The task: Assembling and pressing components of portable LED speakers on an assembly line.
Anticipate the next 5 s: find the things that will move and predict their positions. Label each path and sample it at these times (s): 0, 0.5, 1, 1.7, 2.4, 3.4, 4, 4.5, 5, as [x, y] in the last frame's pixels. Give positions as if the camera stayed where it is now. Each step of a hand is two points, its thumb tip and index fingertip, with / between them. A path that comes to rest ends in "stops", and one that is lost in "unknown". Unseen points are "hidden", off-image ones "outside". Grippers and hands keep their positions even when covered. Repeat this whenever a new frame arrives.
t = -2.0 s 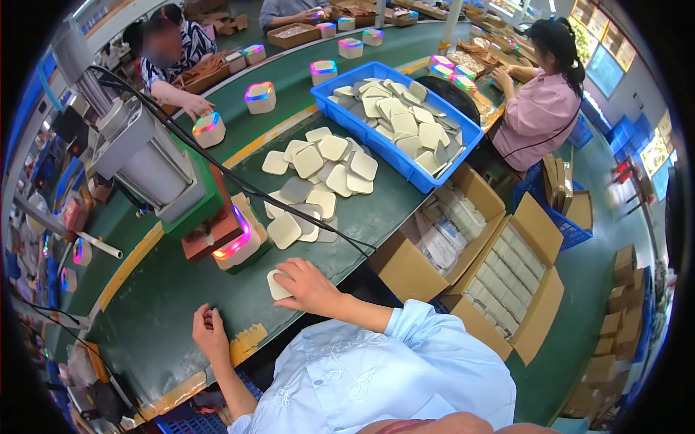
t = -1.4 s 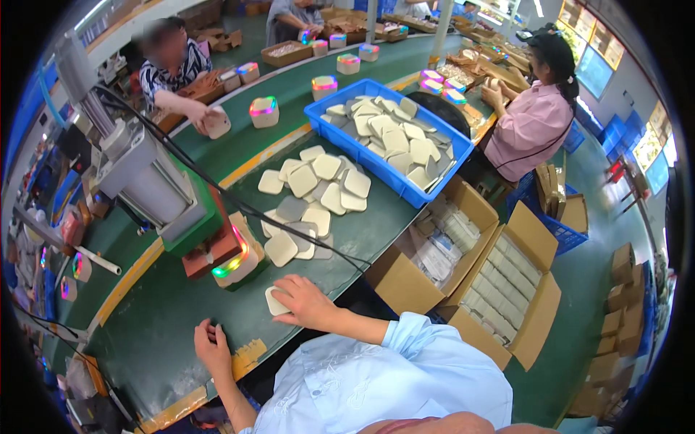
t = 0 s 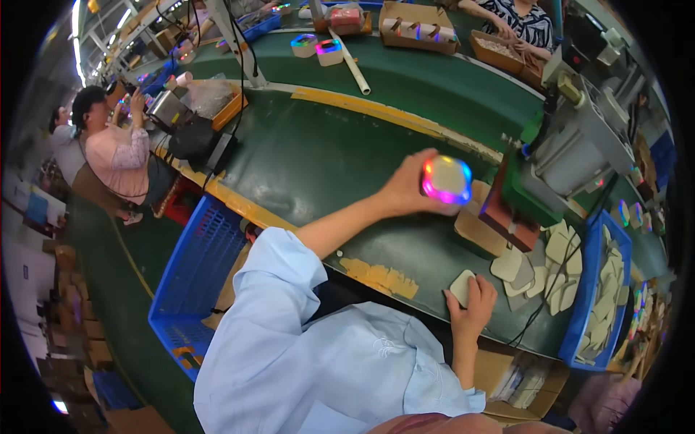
white LED cube speaker: [446, 182] [476, 90] stops
white LED cube speaker: [329, 51] [329, 51] [329, 51] [329, 51] [329, 51] [329, 51] [329, 51] [344, 67] [369, 100]
cream square cover plate: [463, 288] [470, 294] [474, 291] [478, 289] [453, 290] hidden [418, 286] [417, 267] [414, 265]
left hand: [450, 206]/[439, 152] [464, 152]/[464, 133] [394, 155]/[389, 142] [399, 155]/[397, 142] [362, 149]/[362, 137] [380, 147]/[381, 138] [389, 133]/[385, 119] [359, 73]/[336, 61] [384, 115]/[367, 84]
right hand: [452, 295]/[474, 281] [461, 300]/[479, 283] [465, 296]/[483, 281] [471, 297]/[487, 279] [439, 301]/[467, 290] unknown

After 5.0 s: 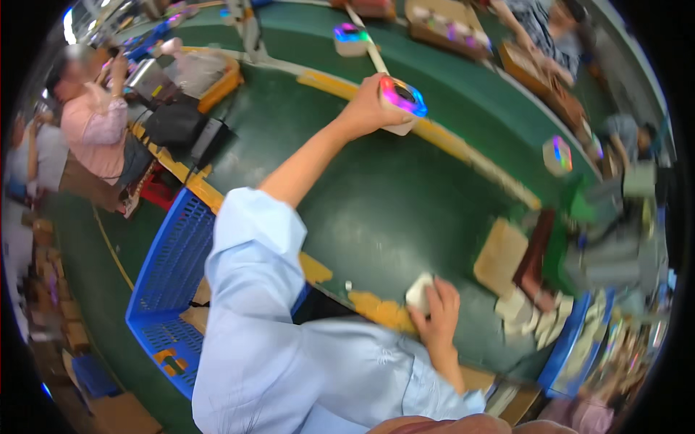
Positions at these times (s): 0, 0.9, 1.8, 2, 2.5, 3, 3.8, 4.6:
white LED cube speaker: [401, 104] [419, 303] [511, 294] [511, 294] [511, 294] [511, 294] [437, 117] [611, 233]
white LED cube speaker: [350, 39] [350, 39] [350, 39] [350, 39] [350, 39] [350, 39] [350, 39] [374, 69]
cream square cover plate: [420, 293] [415, 287] hidden hidden hidden hidden [438, 110] hidden
cream square cover plate: [508, 306] [508, 306] [508, 306] [508, 306] [510, 309] [466, 317] stops
left hand: [409, 120]/[392, 78] [404, 314]/[423, 257] [467, 258]/[479, 214] [419, 223]/[424, 200] [426, 228]/[429, 211] [433, 231]/[435, 208] [454, 141]/[429, 105] [383, 80]/[369, 54]
right hand: [414, 308]/[431, 289] [394, 316]/[423, 282] [463, 336]/[479, 327] [489, 309]/[511, 295] [507, 308]/[526, 295] [464, 313]/[481, 301] [449, 320]/[468, 308] [452, 321]/[469, 308]

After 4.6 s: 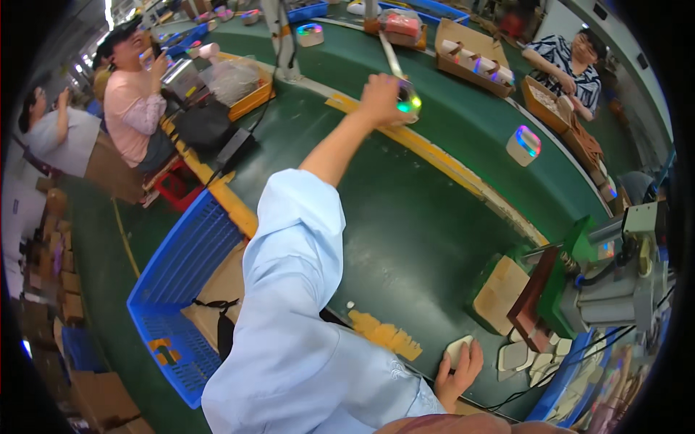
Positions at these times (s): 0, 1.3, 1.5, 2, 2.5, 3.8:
white LED cube speaker: [404, 103] [423, 322] [462, 306] [493, 307] hidden [492, 291]
cream square cover plate: [458, 350] [431, 335] [471, 318] hidden hidden [496, 306]
cream square cover plate: [513, 356] [513, 356] [513, 356] [513, 356] [503, 348] [460, 340]
left hand: [411, 115]/[401, 88] [406, 341]/[433, 292] [438, 328]/[466, 272] [456, 264]/[466, 233] [418, 235]/[422, 221] [482, 322]/[506, 264]
right hand: [447, 356]/[465, 345] [405, 350]/[436, 321] [438, 369]/[466, 356] [478, 372]/[500, 367] [491, 353]/[515, 347] [447, 352]/[466, 341]

